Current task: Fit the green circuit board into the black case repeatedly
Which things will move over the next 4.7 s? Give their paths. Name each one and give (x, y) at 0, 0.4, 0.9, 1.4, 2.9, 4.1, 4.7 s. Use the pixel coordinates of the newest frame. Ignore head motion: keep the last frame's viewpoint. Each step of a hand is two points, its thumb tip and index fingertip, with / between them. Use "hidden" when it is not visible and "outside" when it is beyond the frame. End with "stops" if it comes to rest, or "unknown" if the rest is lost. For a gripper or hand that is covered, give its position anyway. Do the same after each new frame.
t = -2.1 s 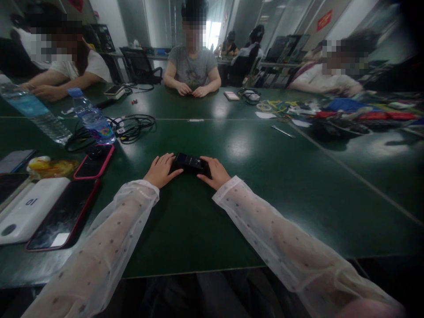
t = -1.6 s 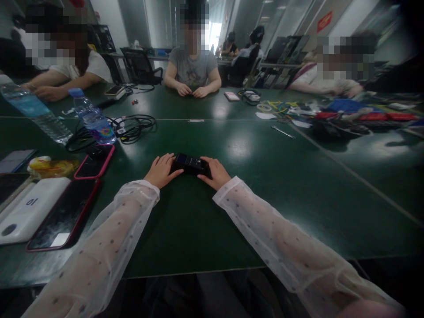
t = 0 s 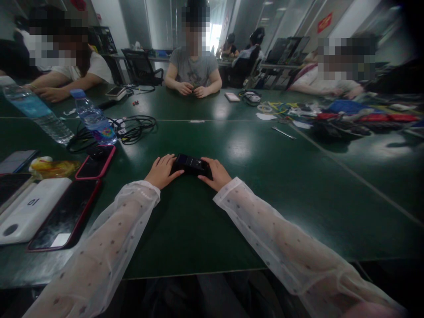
black plastic case: (192, 165) (193, 165) (193, 165) (207, 148) (205, 157) stops
right hand: (200, 176)/(200, 158) (200, 175)/(200, 159) (200, 175)/(202, 160) (210, 161)/(219, 148) (212, 165)/(215, 151) stops

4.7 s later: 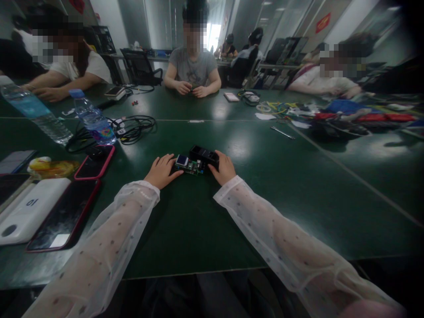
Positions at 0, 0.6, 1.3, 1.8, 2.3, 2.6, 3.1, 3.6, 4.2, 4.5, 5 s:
black plastic case: (204, 156) (205, 156) (196, 159) (192, 166) stops
right hand: (210, 165)/(214, 150) (211, 165)/(214, 151) (202, 170)/(206, 152) (199, 176)/(199, 159) stops

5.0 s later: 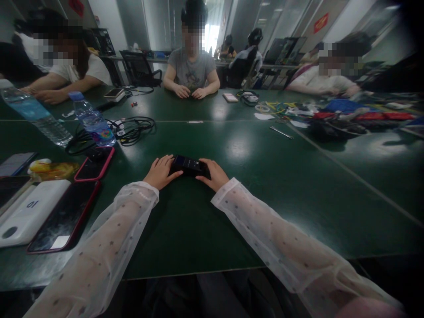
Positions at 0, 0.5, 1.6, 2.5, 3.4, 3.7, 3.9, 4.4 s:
black plastic case: (190, 166) (195, 161) (204, 157) stops
right hand: (198, 177)/(198, 160) (200, 171)/(203, 156) (209, 166)/(212, 153) stops

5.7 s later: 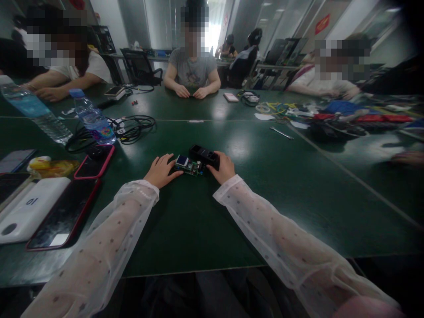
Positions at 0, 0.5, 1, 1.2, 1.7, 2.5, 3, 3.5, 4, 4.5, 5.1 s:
black plastic case: (205, 156) (205, 148) (194, 160) (194, 162) (192, 165) (192, 165) (192, 165) (192, 165) (193, 166) (205, 149) (205, 156)
left hand: (182, 172)/(178, 161) (182, 172)/(178, 160) (182, 171)/(174, 151) (182, 170)/(174, 151) (182, 169)/(177, 157) unknown
right hand: (209, 166)/(213, 153) (209, 162)/(217, 147) (201, 172)/(205, 155) (200, 174)/(202, 158) (199, 176)/(199, 160) (199, 176)/(200, 160) (199, 176)/(200, 160) (199, 176)/(199, 160) (200, 176)/(200, 160) (209, 162)/(217, 148) (209, 166)/(213, 153)

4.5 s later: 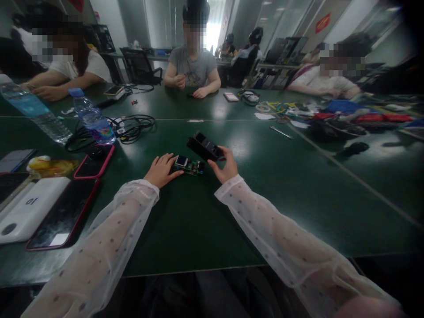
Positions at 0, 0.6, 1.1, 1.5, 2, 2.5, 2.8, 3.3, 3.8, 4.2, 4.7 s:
black plastic case: (205, 148) (205, 155) (205, 156) (205, 156) (205, 156) (205, 156) (205, 156) (202, 150) (193, 159) (192, 165) (192, 165)
right hand: (209, 161)/(217, 147) (209, 165)/(213, 153) (209, 165)/(213, 153) (209, 165)/(213, 153) (209, 166)/(213, 153) (209, 165)/(213, 153) (209, 165)/(213, 153) (207, 164)/(215, 148) (202, 171)/(205, 153) (199, 176)/(199, 160) (199, 176)/(199, 160)

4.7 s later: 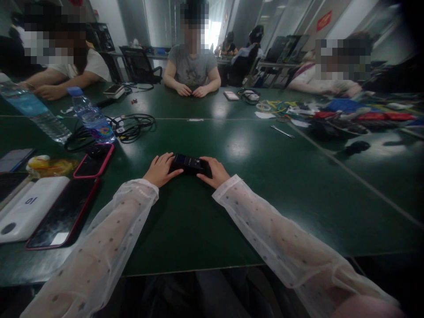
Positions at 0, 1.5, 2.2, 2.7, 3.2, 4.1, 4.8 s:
black plastic case: (191, 164) (191, 164) (192, 165) (196, 158) (205, 155) stops
right hand: (199, 175)/(199, 159) (199, 175)/(199, 159) (198, 175)/(198, 159) (202, 168)/(206, 154) (209, 163)/(213, 152) stops

